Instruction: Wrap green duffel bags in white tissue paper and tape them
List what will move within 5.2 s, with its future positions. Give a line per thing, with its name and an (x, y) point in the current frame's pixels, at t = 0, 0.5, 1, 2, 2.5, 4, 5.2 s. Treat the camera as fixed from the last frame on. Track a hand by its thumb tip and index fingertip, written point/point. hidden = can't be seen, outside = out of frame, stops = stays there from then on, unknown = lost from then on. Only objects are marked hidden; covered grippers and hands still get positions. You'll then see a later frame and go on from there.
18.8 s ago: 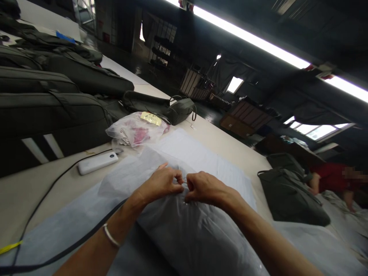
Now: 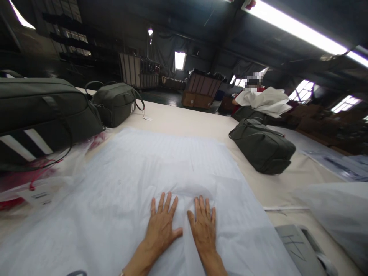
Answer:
white tissue paper sheet: (127, 226) (128, 225) (130, 221) (126, 215) (125, 213) (127, 221) (127, 221)
white tissue paper sheet: (224, 234) (217, 228) (220, 223) (226, 231) (226, 234) (237, 251) (237, 251)
left hand: (180, 225)/(178, 198) (178, 233)/(183, 210) (177, 223)/(185, 204) (168, 223)/(186, 204) (181, 210)/(184, 202) (180, 203)/(185, 193) (180, 203)/(187, 196)
right hand: (188, 212)/(196, 199) (185, 201)/(187, 185) (185, 195)/(191, 185) (182, 186)/(187, 176) (182, 185)/(188, 176) outside unknown

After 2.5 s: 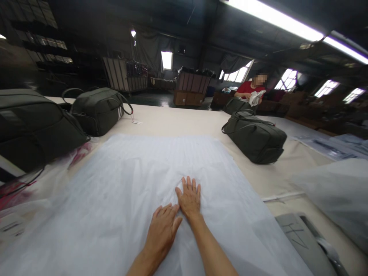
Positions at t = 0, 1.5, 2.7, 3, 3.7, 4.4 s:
white tissue paper sheet: (121, 226) (124, 234) stops
white tissue paper sheet: (227, 234) (209, 212) stops
piece of clear tape: hidden hidden hidden (272, 237) (174, 176) (174, 178)
left hand: (178, 216)/(181, 206) (178, 208)/(182, 196) (177, 208)/(184, 199) stops
right hand: (179, 188)/(184, 178) outside unknown

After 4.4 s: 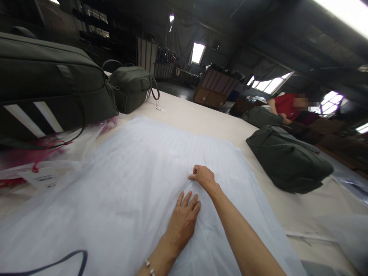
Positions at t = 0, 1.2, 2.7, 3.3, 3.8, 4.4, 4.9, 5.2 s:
white tissue paper sheet: (231, 230) (231, 230) (231, 230) (231, 230) (231, 230) (231, 230) (246, 247) (250, 250)
piece of clear tape: (190, 176) (194, 169) (193, 173) (193, 170) hidden hidden hidden hidden
right hand: (191, 178)/(194, 175) (194, 168)/(194, 169) (189, 177)/(201, 165) (192, 173)/(194, 166) (183, 168)/(185, 165) (198, 168)/(199, 162) (215, 225)/(211, 204) outside/(226, 264)

